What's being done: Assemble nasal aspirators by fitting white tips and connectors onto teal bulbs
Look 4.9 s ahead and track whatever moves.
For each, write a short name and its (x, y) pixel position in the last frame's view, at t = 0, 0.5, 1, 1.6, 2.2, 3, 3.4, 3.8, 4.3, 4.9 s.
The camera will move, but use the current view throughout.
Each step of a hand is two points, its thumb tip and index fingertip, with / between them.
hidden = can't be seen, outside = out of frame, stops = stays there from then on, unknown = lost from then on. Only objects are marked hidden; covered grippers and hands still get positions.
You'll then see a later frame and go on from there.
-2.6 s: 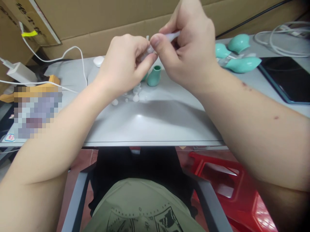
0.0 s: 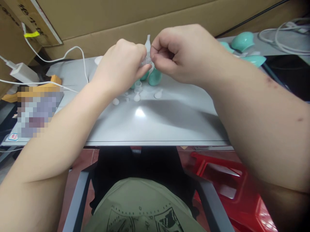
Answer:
clear plastic connector: (147, 61) (148, 62) (146, 58) (146, 56) (148, 44) (149, 47) (151, 47) (150, 48) (148, 51) (145, 51)
left hand: (141, 67)/(142, 69) (144, 69)/(143, 74) (140, 66)/(141, 67) (137, 64)/(140, 65) (145, 54)/(154, 50) (150, 56)/(157, 56) (153, 56)/(156, 56) (157, 56)/(153, 57) (155, 59)/(150, 59) (149, 57)/(144, 64)
right hand: (145, 64)/(145, 60) (146, 64)/(146, 60) (146, 60)/(149, 59) (156, 57)/(153, 58) (162, 45)/(165, 47) (166, 48)/(167, 44) (165, 46)/(167, 44) (163, 49)/(165, 43) (160, 54)/(159, 45) (151, 44)/(155, 46)

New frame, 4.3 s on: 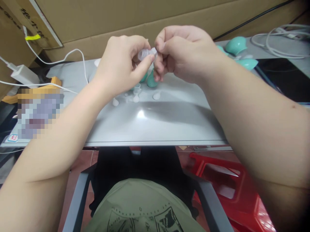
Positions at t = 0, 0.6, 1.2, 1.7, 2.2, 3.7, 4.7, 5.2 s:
clear plastic connector: (147, 54) (144, 54) (143, 60) (153, 61) (155, 61) hidden (157, 87) (157, 87)
white aspirator tip: (156, 96) (156, 96) (156, 96) (156, 96) (156, 96) (156, 96) (153, 55) (157, 50)
left hand: (153, 62)/(149, 62) (148, 60)/(143, 66) (148, 63)/(151, 67) (149, 65)/(160, 64) (152, 66)/(159, 60) (146, 90)/(149, 99) (147, 62)/(151, 59) (157, 54)/(141, 65)
right hand: (158, 57)/(157, 49) (149, 48)/(153, 50) (159, 71)/(161, 76) (170, 87)/(170, 89) (158, 65)/(156, 65) (160, 88)/(157, 86) (154, 55)/(154, 51) (156, 52)/(159, 50)

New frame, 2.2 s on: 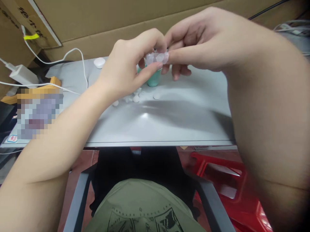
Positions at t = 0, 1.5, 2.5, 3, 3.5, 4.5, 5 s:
clear plastic connector: (156, 59) hidden (158, 86) stops
white aspirator tip: (156, 95) (158, 95) (154, 52) (159, 47) (160, 47) (156, 40) (153, 41)
left hand: (153, 64)/(161, 57) (147, 89)/(150, 99) (148, 60)/(152, 57) (159, 51)/(142, 63) (156, 51)/(141, 62) (153, 52)/(138, 56) (152, 49)/(137, 57)
right hand: (160, 63)/(158, 63) (161, 87)/(158, 85) (155, 52)/(156, 48) (158, 49)/(160, 47) (157, 43)/(156, 44) (151, 28)/(159, 41) (150, 34)/(158, 41)

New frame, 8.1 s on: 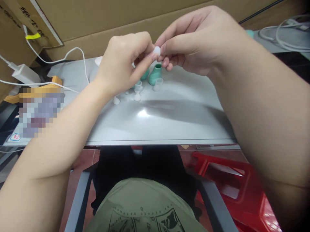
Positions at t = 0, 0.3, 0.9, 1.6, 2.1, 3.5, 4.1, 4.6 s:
white aspirator tip: (156, 52) (159, 70) hidden hidden hidden hidden hidden hidden
left hand: (156, 53)/(148, 65) (160, 69)/(151, 76) (154, 86)/(149, 93) (151, 91)/(147, 95) (150, 91)/(151, 96) stops
right hand: (158, 57)/(156, 50) (163, 65)/(161, 64) (164, 90)/(157, 91) (166, 93)/(162, 96) (165, 94)/(163, 95) (155, 94)/(164, 93) (154, 95)/(167, 95) (155, 94)/(166, 96)

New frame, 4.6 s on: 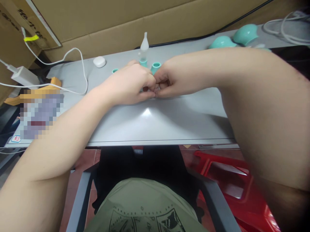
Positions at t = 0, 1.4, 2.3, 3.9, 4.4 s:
left hand: (150, 93)/(150, 96) (148, 92)/(148, 96) (148, 93)/(145, 97) stops
right hand: (154, 94)/(165, 95) (150, 93)/(161, 92) (145, 94)/(161, 92) (147, 95)/(161, 93) (147, 96)/(160, 94)

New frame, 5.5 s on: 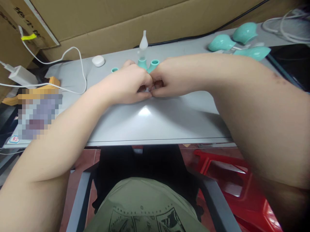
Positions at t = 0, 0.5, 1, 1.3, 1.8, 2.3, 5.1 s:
right hand: (148, 94)/(158, 93) (148, 94)/(158, 93) (149, 94)/(158, 93) (151, 92)/(160, 93) (147, 94)/(159, 92) (147, 95)/(156, 94) (141, 93)/(162, 95)

